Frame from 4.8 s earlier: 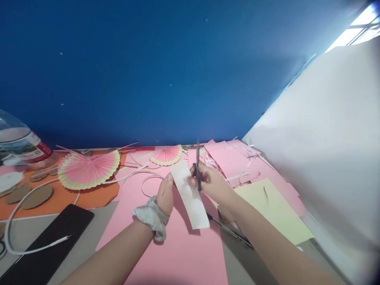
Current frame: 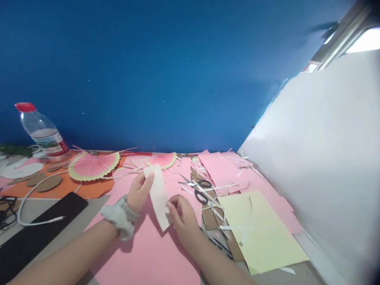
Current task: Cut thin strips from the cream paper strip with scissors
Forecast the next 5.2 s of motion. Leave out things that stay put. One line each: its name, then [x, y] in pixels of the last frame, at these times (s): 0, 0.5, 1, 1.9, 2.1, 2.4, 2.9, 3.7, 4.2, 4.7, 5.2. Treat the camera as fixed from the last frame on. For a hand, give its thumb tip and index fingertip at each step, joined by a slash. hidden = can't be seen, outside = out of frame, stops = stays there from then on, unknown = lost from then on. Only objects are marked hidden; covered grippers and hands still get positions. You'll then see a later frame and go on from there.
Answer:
cream paper strip: [159, 197] [145, 212] [141, 211] [144, 205] [144, 206] [145, 212] [160, 198] [138, 187] [133, 190] [132, 186] [136, 175]
black-handled scissors: [197, 187] [197, 187] [197, 187] [197, 187] [197, 187] [197, 187] [197, 187] [197, 187] [191, 188] [185, 188] [177, 189]
left hand: [155, 173]/[157, 179] [143, 183]/[142, 192] [137, 183]/[136, 189] [133, 181]/[138, 181] [135, 181]/[139, 185] [139, 182]/[139, 191] [137, 192]/[152, 206] [153, 196]/[157, 203] [148, 195]/[152, 209] [149, 194]/[159, 204] [157, 196]/[151, 212]
right hand: [171, 205]/[170, 204] [153, 228]/[158, 230] [151, 232]/[151, 230] [149, 230]/[148, 237] [148, 239]/[151, 239] [153, 242]/[146, 250] [163, 242]/[151, 238] [207, 183]/[204, 179] unknown

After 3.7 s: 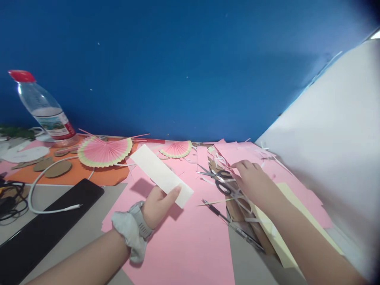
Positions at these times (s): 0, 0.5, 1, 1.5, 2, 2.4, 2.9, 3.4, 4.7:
cream paper strip: [161, 175] [156, 178] [154, 173] [158, 162] [156, 163] [157, 164] [182, 170] [154, 152] [162, 154]
black-handled scissors: [216, 177] [213, 178] [208, 178] [203, 179] [211, 184] [214, 189] [211, 190] [188, 206] [187, 206]
left hand: [181, 185]/[184, 193] [175, 184]/[179, 199] [176, 182]/[186, 194] [182, 185]/[177, 202] [175, 186]/[178, 187] [185, 195]/[182, 213] [186, 193]/[186, 210] [170, 187]/[170, 208] [178, 191]/[175, 208]

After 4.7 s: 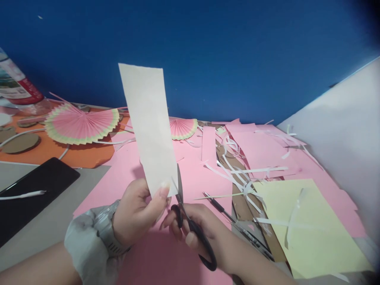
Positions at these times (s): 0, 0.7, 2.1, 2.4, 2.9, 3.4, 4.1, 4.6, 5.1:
cream paper strip: [151, 131] [152, 128] [148, 132] [147, 133] [145, 132] [144, 132] [146, 132] [148, 142] [144, 144]
black-handled scissors: [181, 207] [181, 206] [180, 203] [179, 202] [179, 201] stops
left hand: [170, 186]/[163, 210] [169, 186]/[163, 212] [165, 182]/[158, 208] [165, 182]/[157, 209] [164, 183]/[158, 208] [164, 183]/[159, 208] [165, 184]/[159, 211] [160, 181]/[160, 200] [150, 171]/[150, 196]
right hand: [189, 234]/[170, 235] [189, 236]/[168, 233] [183, 229]/[167, 231] [181, 228]/[166, 230] [183, 229]/[170, 232] [179, 223]/[170, 232] [176, 223]/[174, 233] stops

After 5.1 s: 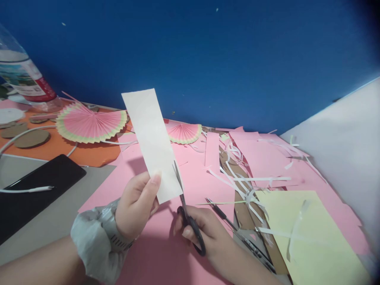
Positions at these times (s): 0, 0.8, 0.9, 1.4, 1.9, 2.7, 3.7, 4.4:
cream paper strip: [153, 146] [155, 147] [156, 146] [161, 150] [159, 150] [157, 152] [153, 151] [154, 158]
left hand: [157, 173]/[156, 197] [157, 173]/[160, 190] [158, 173]/[163, 189] [164, 176]/[168, 194] [164, 176]/[165, 197] [159, 176]/[167, 185] [157, 175]/[163, 189] [154, 171]/[160, 182]

